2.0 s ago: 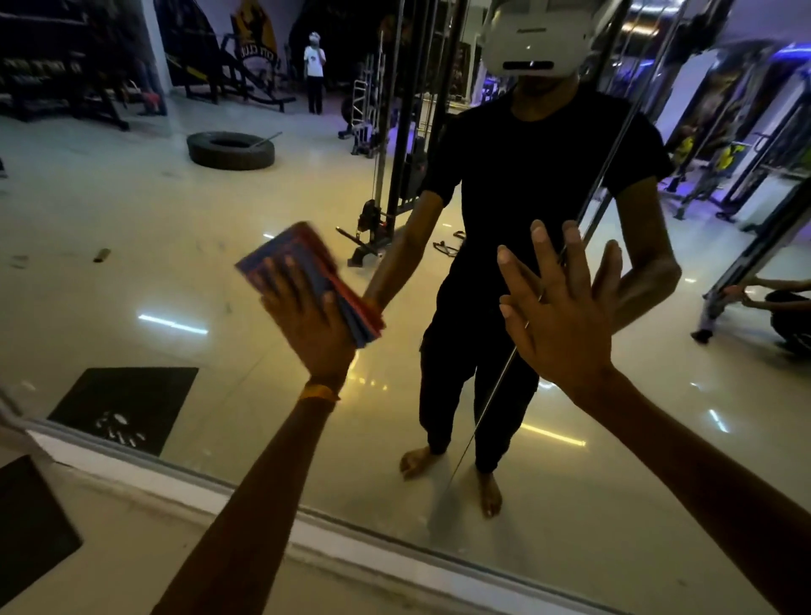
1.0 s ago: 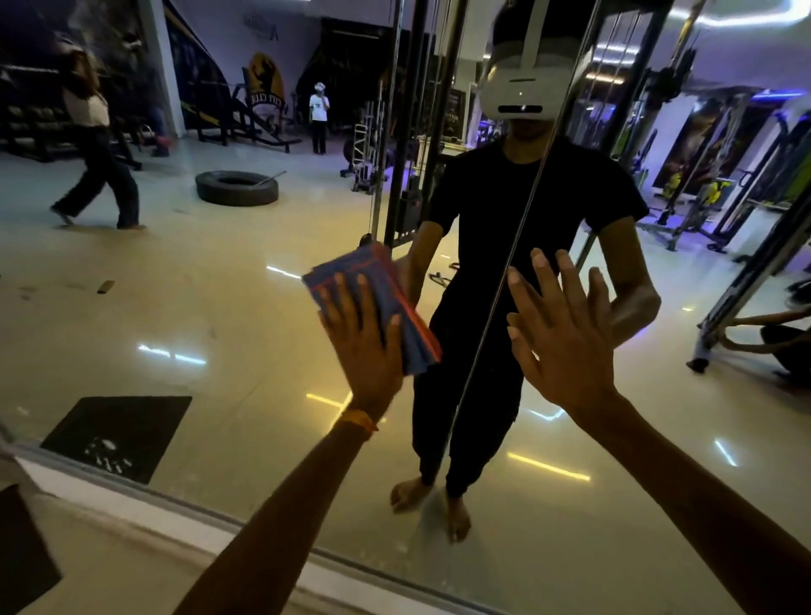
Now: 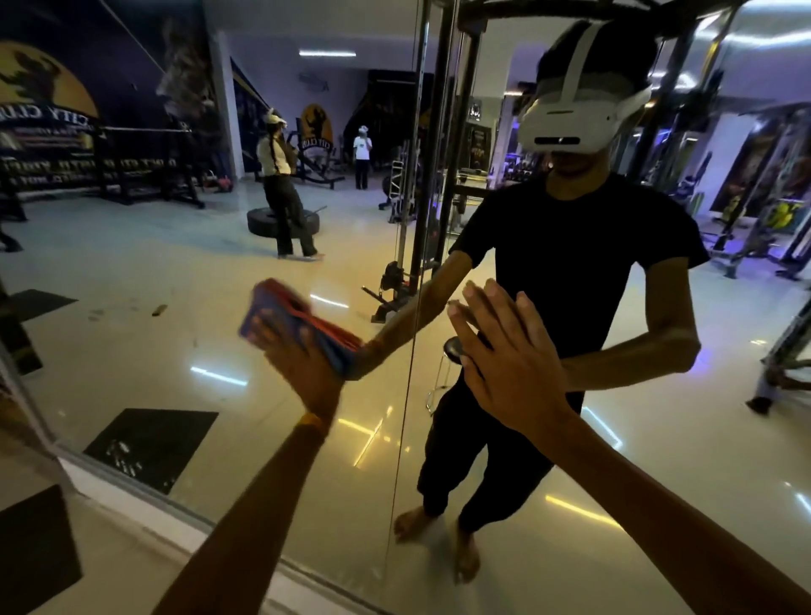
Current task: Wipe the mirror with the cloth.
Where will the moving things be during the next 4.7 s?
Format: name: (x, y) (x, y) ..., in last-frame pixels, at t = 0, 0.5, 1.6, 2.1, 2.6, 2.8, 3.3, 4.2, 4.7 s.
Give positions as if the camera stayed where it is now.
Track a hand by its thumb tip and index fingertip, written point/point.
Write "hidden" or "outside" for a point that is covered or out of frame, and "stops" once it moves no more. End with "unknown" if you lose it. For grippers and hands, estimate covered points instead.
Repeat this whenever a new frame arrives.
blue cloth with red trim: (297, 332) (271, 325) (184, 305) (203, 316) (213, 325) (185, 352) (221, 381) (279, 342) (246, 306)
left hand: (298, 326)/(267, 313) (273, 320)/(240, 308) (175, 294)/(154, 290) (203, 314)/(180, 301) (218, 327)/(196, 307) (193, 343)/(147, 335) (220, 371)/(200, 368) (292, 334)/(256, 326) (268, 307)/(232, 282)
right hand: (463, 347)/(460, 297) (412, 296)/(407, 246) (343, 272)/(335, 225) (327, 284)/(323, 238) (331, 291)/(326, 247) (329, 291)/(327, 248) (369, 350)/(368, 306) (368, 338)/(359, 296) (335, 302)/(325, 260)

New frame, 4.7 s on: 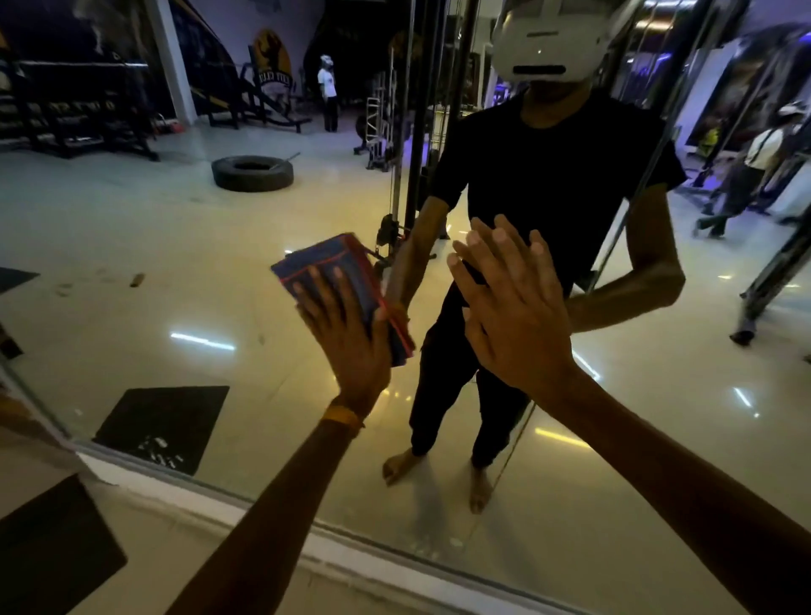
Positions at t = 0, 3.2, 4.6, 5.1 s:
blue cloth with red trim: (342, 301) (274, 284) (153, 214) (188, 269)
left hand: (371, 300)/(319, 272) (298, 280)/(251, 255) (184, 211)/(147, 175) (218, 272)/(182, 242)
right hand: (468, 294)/(461, 244) (351, 259)/(343, 208) (377, 269)/(393, 224) (381, 302)/(394, 258)

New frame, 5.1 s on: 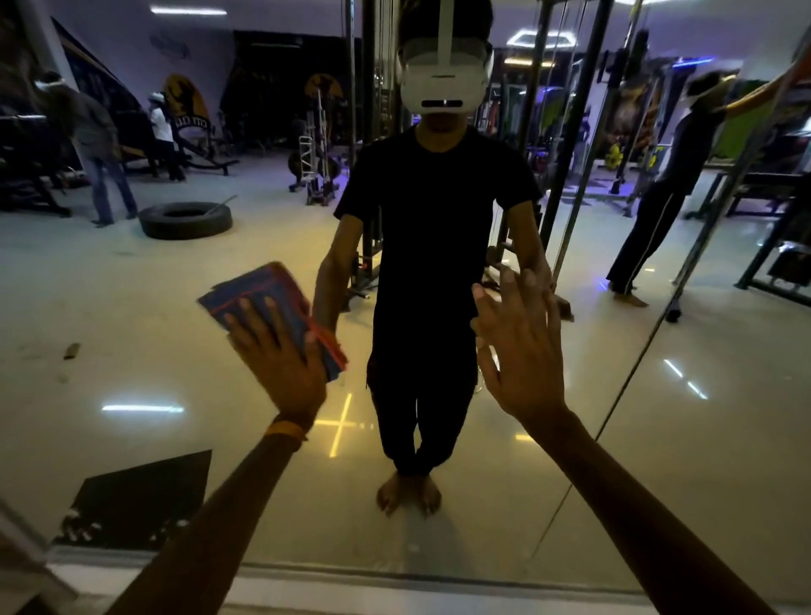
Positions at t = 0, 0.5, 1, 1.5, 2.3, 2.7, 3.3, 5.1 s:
blue cloth with red trim: (271, 323) (255, 346) (184, 331) (97, 297) (126, 291) (77, 187) (122, 230) hidden
left hand: (305, 321)/(259, 297) (285, 343)/(236, 320) (213, 327)/(166, 312) (138, 296)/(80, 263) (168, 298)/(122, 253) (122, 192)/(72, 137) (155, 226)/(112, 187) unknown
right hand: (480, 327)/(492, 283) (477, 338)/(486, 296) (436, 348)/(452, 306) (363, 325)/(387, 286) (276, 301)/(290, 253) (258, 264)/(269, 216) (285, 281)/(285, 237) (284, 310)/(277, 260)

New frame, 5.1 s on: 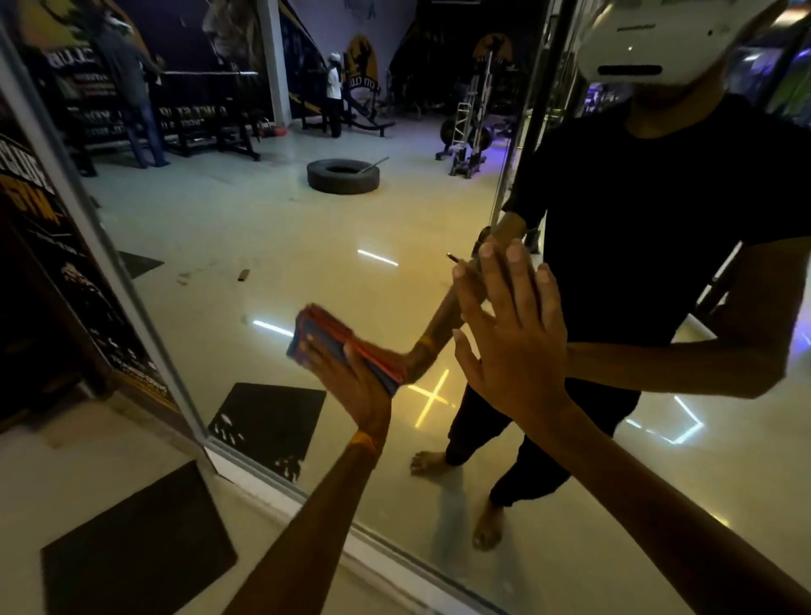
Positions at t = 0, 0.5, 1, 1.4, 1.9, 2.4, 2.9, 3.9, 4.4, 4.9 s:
blue cloth with red trim: hidden hidden (321, 285) (314, 248) (280, 232) (246, 235) (248, 266) (331, 354) (343, 356) (329, 371)
right hand: (460, 319)/(470, 261) (459, 324)/(464, 267) (456, 319)/(455, 266) (410, 281)/(405, 231) (380, 255)/(377, 196) (346, 257)/(343, 199) (352, 268)/(348, 210) (448, 335)/(450, 284) (466, 325)/(463, 274) (480, 326)/(477, 276)

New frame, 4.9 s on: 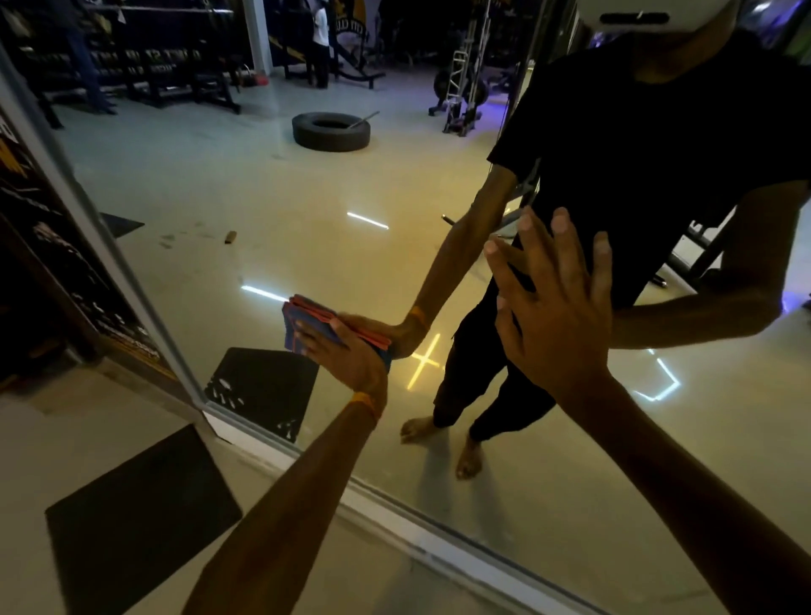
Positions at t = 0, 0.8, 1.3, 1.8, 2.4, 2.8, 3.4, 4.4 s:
blue cloth with red trim: (335, 336) (284, 256) (179, 191) (131, 143) (125, 98) (104, 107) (189, 206) (224, 263)
left hand: (329, 317)/(300, 326) (295, 247)/(259, 230) (190, 184)/(160, 168) (141, 131)/(112, 122) (147, 81)/(101, 51) (110, 101)/(87, 93) (200, 204)/(184, 179) (225, 250)/(202, 253)
right hand: (504, 287)/(506, 232) (421, 244)/(414, 188) (370, 208)/(370, 143) (318, 180)/(319, 121) (303, 171)/(313, 114) (301, 172)/(309, 113) (317, 204)/(300, 141) (316, 228)/(315, 181)

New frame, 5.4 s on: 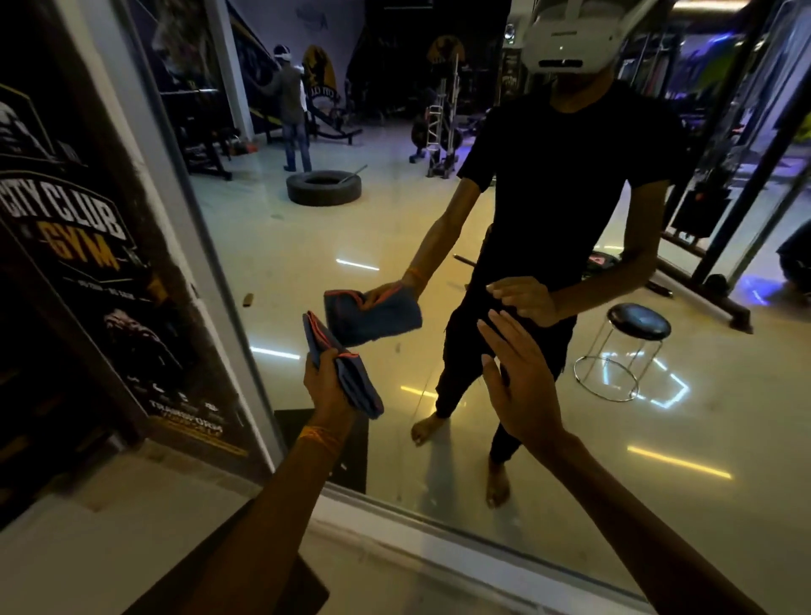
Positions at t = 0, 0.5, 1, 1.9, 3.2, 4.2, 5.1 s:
blue cloth with red trim: (342, 365) (365, 410) (410, 402) (480, 204) (519, 224) (475, 317) (379, 287)
left hand: (332, 357)/(334, 347) (346, 363)/(383, 385) (401, 373)/(417, 360) (343, 160)/(336, 101) (361, 176)/(351, 118) (395, 242)/(381, 191) (278, 252)/(260, 209)
right hand: (485, 350)/(485, 321) (361, 381)/(359, 393) (423, 381)/(411, 391) (435, 200)/(474, 160) (488, 215)/(531, 178) (439, 335)/(440, 301) (360, 306)/(344, 271)

